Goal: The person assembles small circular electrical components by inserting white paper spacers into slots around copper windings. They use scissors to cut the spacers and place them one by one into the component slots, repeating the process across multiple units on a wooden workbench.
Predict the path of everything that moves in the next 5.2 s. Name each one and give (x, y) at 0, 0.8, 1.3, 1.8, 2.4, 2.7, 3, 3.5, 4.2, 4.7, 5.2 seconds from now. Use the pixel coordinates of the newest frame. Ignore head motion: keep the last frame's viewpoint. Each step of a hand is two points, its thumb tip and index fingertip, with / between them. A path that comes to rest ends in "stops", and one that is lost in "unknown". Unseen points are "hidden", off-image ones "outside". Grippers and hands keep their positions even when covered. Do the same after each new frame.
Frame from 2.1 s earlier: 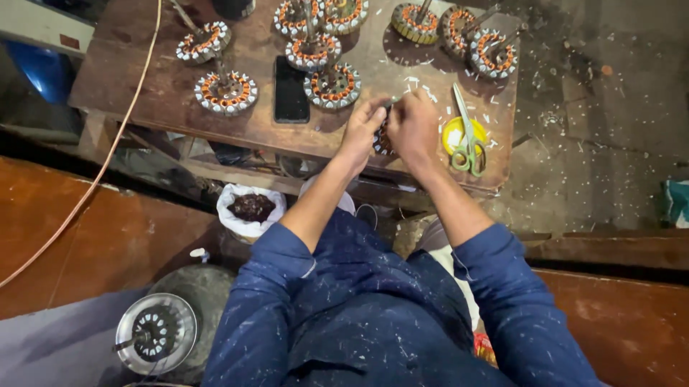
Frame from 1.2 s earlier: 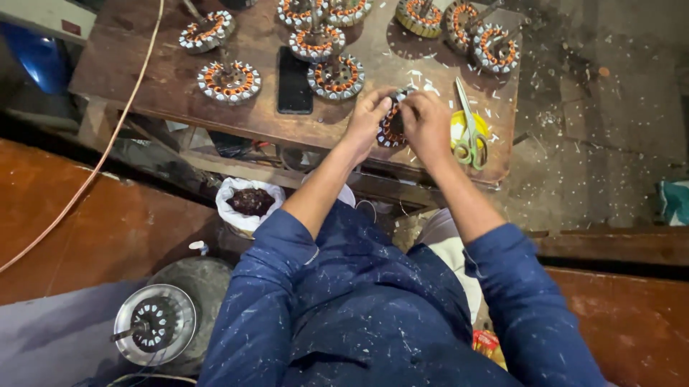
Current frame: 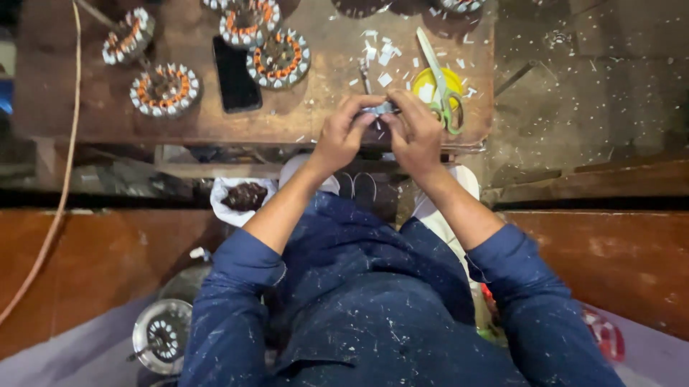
copper-wound stator with white spacers: (379, 109) (365, 105) (354, 126) (313, 7) stops
yellowish-rimmed copper-wound stator: outside outside outside outside (372, 0) (361, 99) (357, 99) (369, 109) (375, 22) stops
dark brown copper-wound stator: outside outside outside outside outside outside outside outside outside outside (373, 120)
left hand: (369, 116)/(378, 100) (365, 41)/(364, 30) (270, 100)/(247, 89) (274, 95)/(249, 83) (277, 96)/(253, 82) (345, 106)/(318, 72) (357, 98)/(342, 76) (357, 122)/(351, 93) (348, 111)/(327, 83) (344, 103)/(324, 75) (371, 135)/(365, 116)
right hand: (388, 117)/(396, 91) (372, 104)/(380, 79) (369, 124)/(370, 110) outside outside (360, 47)/(358, 58) (381, 47)/(378, 46) (367, 79)/(365, 82) outside outside (346, 49)/(341, 44)

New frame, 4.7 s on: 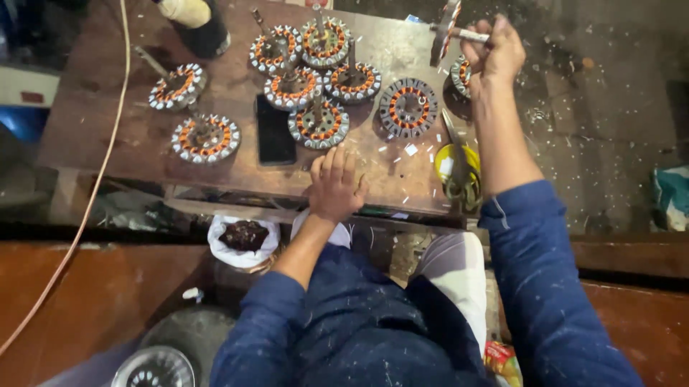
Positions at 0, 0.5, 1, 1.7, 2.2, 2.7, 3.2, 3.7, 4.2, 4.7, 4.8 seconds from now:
dark brown copper-wound stator: (446, 31) (395, 192) (382, 168) (354, 162) stops
left hand: (366, 173)/(353, 148) (388, 207)/(387, 190) (384, 172)/(351, 141) (332, 188)/(332, 186) (334, 186)/(334, 185) (334, 184)/(334, 185) (324, 179)/(323, 182) (319, 178)/(319, 182) (276, 199)/(279, 199) (420, 154)/(411, 154) (405, 185)/(396, 167)
right hand: (505, 18)/(500, 16) (376, 128)/(371, 122) (462, 203)/(477, 191) (425, 278)/(427, 266) (430, 293)/(430, 278) (423, 299)/(425, 280) (411, 299)/(413, 280) (415, 298)/(418, 276) (419, 282)/(423, 260) (446, 275)/(449, 257) (444, 276)/(448, 260)

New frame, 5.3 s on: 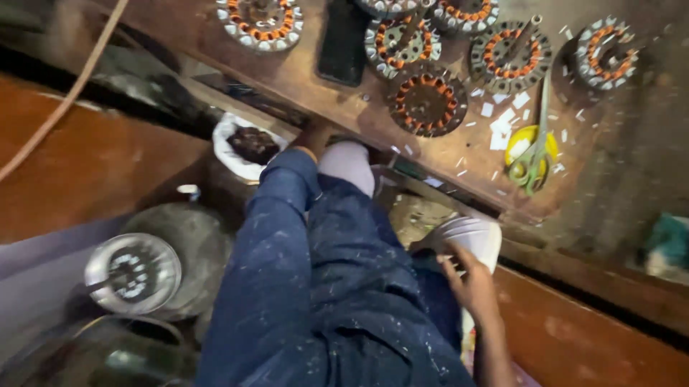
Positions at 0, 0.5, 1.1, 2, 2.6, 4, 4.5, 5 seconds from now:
green-handled scissors: (538, 145) (538, 145) (538, 145) (546, 150) (558, 186) (467, 222) (460, 207) (485, 226)
handful of white paper spacers: hidden hidden (365, 176) (555, 153) (563, 162) stops
small white paper spacer: hidden hidden hidden hidden hidden (494, 171) (513, 199) (531, 163)
left hand: (361, 107)/(365, 97) (361, 107)/(363, 98) (347, 146)/(346, 135) (501, 107)/(507, 90) (491, 123)/(496, 110) (453, 147)/(458, 135) (455, 169)/(457, 158) (474, 192)/(487, 161)
right hand: (439, 260)/(447, 242) (435, 262)/(442, 243) (441, 267)/(451, 249) (528, 175)/(549, 164) (529, 211)/(535, 187) (436, 233)/(463, 207) (422, 229)/(456, 190) (447, 238)/(476, 212)

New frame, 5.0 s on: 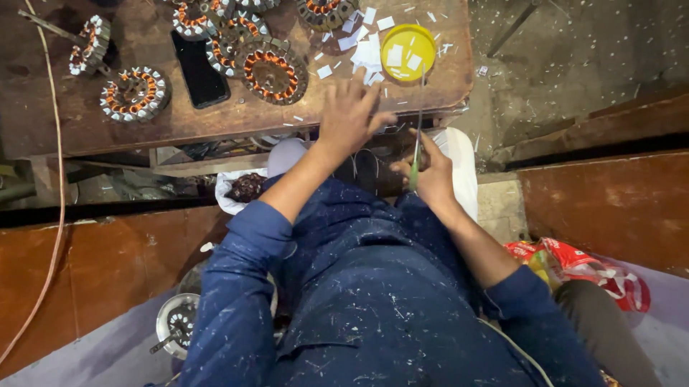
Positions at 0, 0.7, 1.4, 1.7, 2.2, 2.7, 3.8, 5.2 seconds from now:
green-handled scissors: (418, 140) (385, 148) (426, 141) (432, 147) (386, 137) (398, 134) (381, 142) (436, 59)
small white paper spacer: hidden hidden hidden hidden (375, 102) (364, 89) (373, 111) (353, 140)
left hand: (382, 117)/(372, 85) (367, 116)/(369, 105) (381, 85)/(371, 75) (391, 79)/(385, 71) (370, 106)/(372, 93) (367, 93)/(365, 79) (370, 112)/(371, 103) (344, 145)/(352, 136)
right hand: (394, 170)/(411, 132) (365, 188)/(381, 135) (403, 172)/(418, 139) (409, 179)/(425, 148) (369, 179)/(385, 128) (379, 160)/(396, 122) (365, 179)/(380, 127) (361, 147)/(359, 138)

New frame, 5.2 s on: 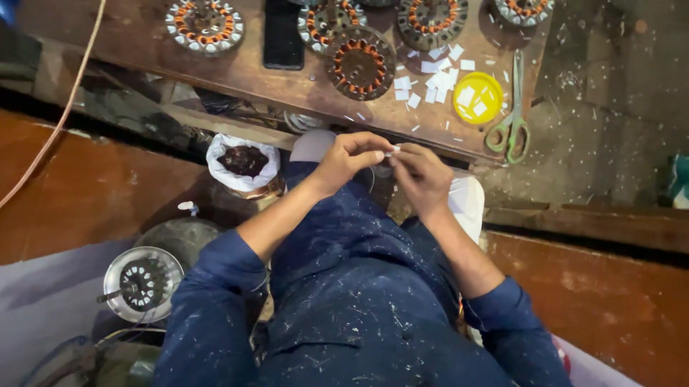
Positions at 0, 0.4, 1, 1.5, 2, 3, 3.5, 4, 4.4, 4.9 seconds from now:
dark brown copper-wound stator: (360, 65) (351, 73) (374, 81) (377, 83) (376, 77) (377, 75) (375, 83) (370, 77) (378, 97) (371, 81)
small white paper spacer: (391, 152) (419, 114) (377, 54) (383, 56) hidden hidden hidden hidden hidden hidden
small white paper spacer: hidden hidden hidden hidden hidden (400, 64) (383, 54) hidden hidden hidden
left hand: (381, 154)/(390, 148) (331, 50)/(327, 31) (364, 56)/(376, 50) (369, 54)/(384, 45) (371, 57)/(365, 46) (363, 59)/(356, 48) (362, 63)/(374, 49) (359, 64)/(367, 52) (361, 87)/(354, 74) (352, 62)/(352, 51)
right hand: (396, 161)/(399, 152) (422, 123)/(426, 118) (383, 62)/(388, 61) (384, 62)/(389, 52) (431, 90)/(427, 79) (403, 76)/(406, 68) (387, 67)/(391, 65) (373, 75)/(369, 62) (406, 78)/(408, 64) (407, 95)/(406, 81)

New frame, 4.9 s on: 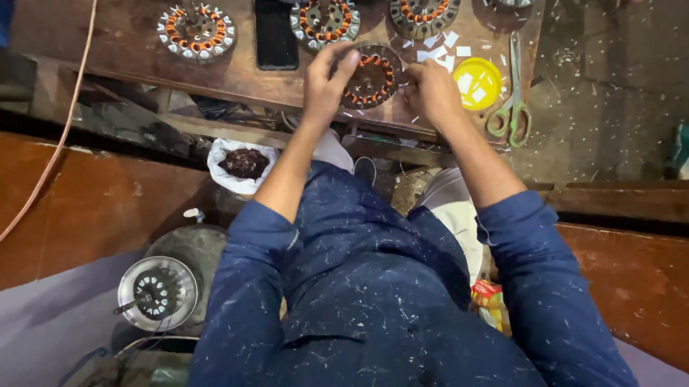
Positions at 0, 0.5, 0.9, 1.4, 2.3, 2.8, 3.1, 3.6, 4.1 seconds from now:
small white paper spacer: hidden hidden (384, 64) (357, 61) hidden hidden hidden hidden hidden
small white paper spacer: hidden hidden hidden hidden hidden hidden hidden (386, 72) (390, 46)
left hand: (352, 60)/(352, 49) (344, 59)/(356, 51) (352, 60)/(361, 48) (352, 60)/(363, 44) (355, 65)/(348, 55) (326, 81)/(322, 71) (332, 66)/(339, 59) (384, 58)/(382, 60) (376, 48)/(387, 49)
right hand: (406, 90)/(405, 77) (413, 92)/(410, 84) (390, 72)/(391, 63) (362, 68)/(367, 63) (409, 80)/(403, 68) (407, 79)/(400, 66) (398, 79)/(396, 69) (390, 81)/(398, 59) (393, 60)/(399, 58)

